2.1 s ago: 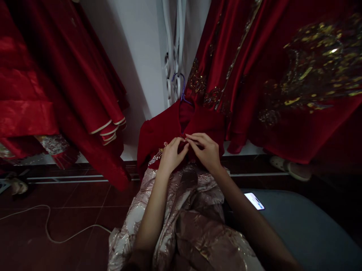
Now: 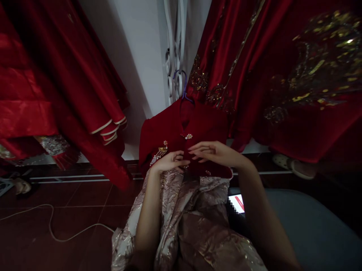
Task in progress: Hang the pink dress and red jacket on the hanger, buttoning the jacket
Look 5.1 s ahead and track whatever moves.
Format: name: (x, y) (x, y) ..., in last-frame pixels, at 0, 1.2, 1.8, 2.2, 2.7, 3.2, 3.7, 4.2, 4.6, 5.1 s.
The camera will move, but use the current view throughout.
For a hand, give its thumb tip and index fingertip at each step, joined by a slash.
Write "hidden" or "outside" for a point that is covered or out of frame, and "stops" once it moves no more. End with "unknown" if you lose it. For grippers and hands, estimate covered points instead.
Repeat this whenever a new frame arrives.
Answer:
left hand: (188, 158)/(190, 158) (167, 151)/(167, 147) (169, 147)/(169, 143) (169, 146)/(168, 143) (172, 149)/(172, 139) (173, 165)/(171, 158) (177, 155)/(176, 148) (175, 160)/(177, 158) stops
right hand: (199, 156)/(190, 152) (176, 148)/(177, 145) (173, 145)/(172, 143) (175, 145)/(173, 143) (196, 156)/(194, 157) (192, 162)/(191, 157) (184, 155)/(189, 153) (178, 156)/(182, 153) (178, 157)/(180, 154) (180, 157)/(179, 155)

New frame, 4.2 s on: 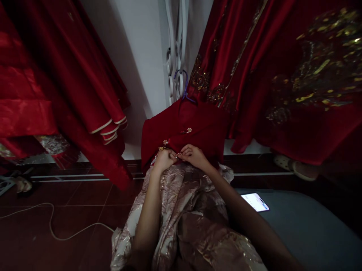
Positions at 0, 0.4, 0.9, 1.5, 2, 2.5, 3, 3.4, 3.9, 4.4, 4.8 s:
left hand: (175, 160)/(177, 159) (176, 161)/(176, 159) (176, 161)/(176, 159) (169, 165)/(171, 161) (180, 162)/(174, 159) (178, 163)/(173, 161) (178, 164)/(175, 163) (178, 164)/(176, 161) (165, 144)/(167, 146) (167, 147)/(168, 146) (177, 140)/(177, 143)
right hand: (178, 157)/(182, 154) (178, 158)/(180, 155) (180, 157)/(179, 156) (189, 170)/(184, 158) (190, 167)/(186, 160) (184, 166)/(182, 160) (181, 163)/(184, 161) (180, 163)/(183, 161) (190, 169)/(192, 163) (189, 173)/(190, 166) (203, 174)/(205, 167)

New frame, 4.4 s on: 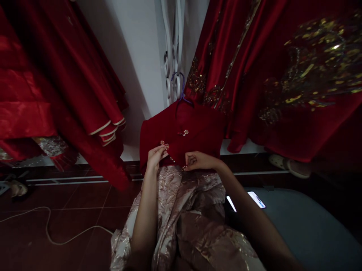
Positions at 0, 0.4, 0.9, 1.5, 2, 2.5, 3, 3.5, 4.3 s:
red jacket: (182, 135) (183, 135) (184, 136) (184, 136) (183, 137) (184, 136) (184, 134) (183, 121) (162, 140)
pink brocade dress: (182, 215) (182, 215) (182, 215) (182, 215) (182, 215) (182, 215) (182, 215) (182, 215) (181, 201)
purple hanger: (182, 96) (182, 96) (182, 96) (182, 96) (182, 96) (182, 96) (182, 96) (182, 96) (184, 110)
left hand: (166, 147)/(167, 146) (175, 140)/(176, 143) (186, 136)/(183, 134) (186, 134)/(185, 133) (185, 135)/(193, 128) (185, 133)/(187, 130) (176, 131)/(179, 123) (152, 126)/(150, 115) (152, 142)/(151, 144)
right hand: (187, 172)/(188, 165) (201, 172)/(202, 166) (208, 173)/(210, 167) (196, 143)/(195, 140) (177, 121)/(187, 116) unknown

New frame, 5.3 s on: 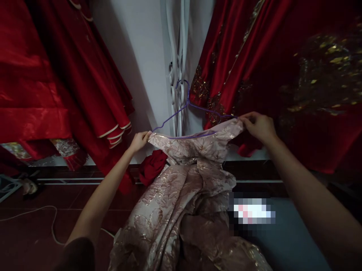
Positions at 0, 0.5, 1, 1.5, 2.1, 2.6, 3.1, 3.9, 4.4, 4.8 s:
red jacket: (153, 166) (153, 166) (153, 166) (153, 166) (153, 166) (153, 166) (153, 166) (154, 167) (157, 154) (160, 147)
pink brocade dress: (187, 203) (194, 210) (188, 207) (195, 209) (193, 209) (190, 209) (190, 210) (189, 210) (189, 209) (189, 212)
left hand: (153, 135)/(150, 142) (196, 146)/(192, 148) (193, 153)/(190, 155) (206, 153)/(204, 154) (167, 140)/(169, 140) (148, 147)/(150, 146) (156, 132)/(158, 132) (156, 152)/(152, 153) (178, 103)/(175, 109) (172, 117)/(166, 118)
right hand: (241, 122)/(239, 121) (228, 125)/(226, 125) (244, 121)/(242, 119) (233, 116)/(232, 115) unknown

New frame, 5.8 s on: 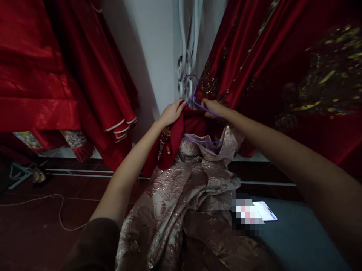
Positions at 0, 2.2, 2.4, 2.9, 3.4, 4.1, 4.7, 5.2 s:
red jacket: (175, 133) (211, 128) (204, 135) (197, 142) stops
left hand: (187, 103)/(186, 107) (187, 113)/(187, 106) (186, 112)/(186, 109) (190, 137)/(192, 133) (190, 144)/(186, 141) (193, 145)/(193, 142) (193, 143)/(191, 144) (192, 143)/(188, 139)
right hand: (200, 117)/(202, 110) (273, 96)/(258, 105) (228, 120)/(224, 129) (194, 140)/(195, 138) (197, 141)/(194, 135) stops

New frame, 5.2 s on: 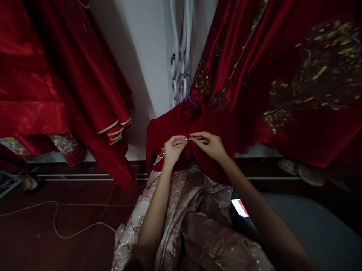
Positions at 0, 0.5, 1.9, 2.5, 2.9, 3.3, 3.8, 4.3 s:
left hand: (189, 143)/(185, 139) (190, 142)/(189, 138) (185, 151)/(190, 148) (176, 146)/(178, 147) (167, 147)/(170, 146) (167, 146)/(169, 144) (168, 146)/(169, 144) (171, 149)/(170, 145)
right hand: (194, 141)/(190, 136) (193, 140)/(190, 135) (209, 155)/(210, 145) (199, 158)/(194, 151) (174, 152)/(174, 146) (175, 147)/(172, 145) stops

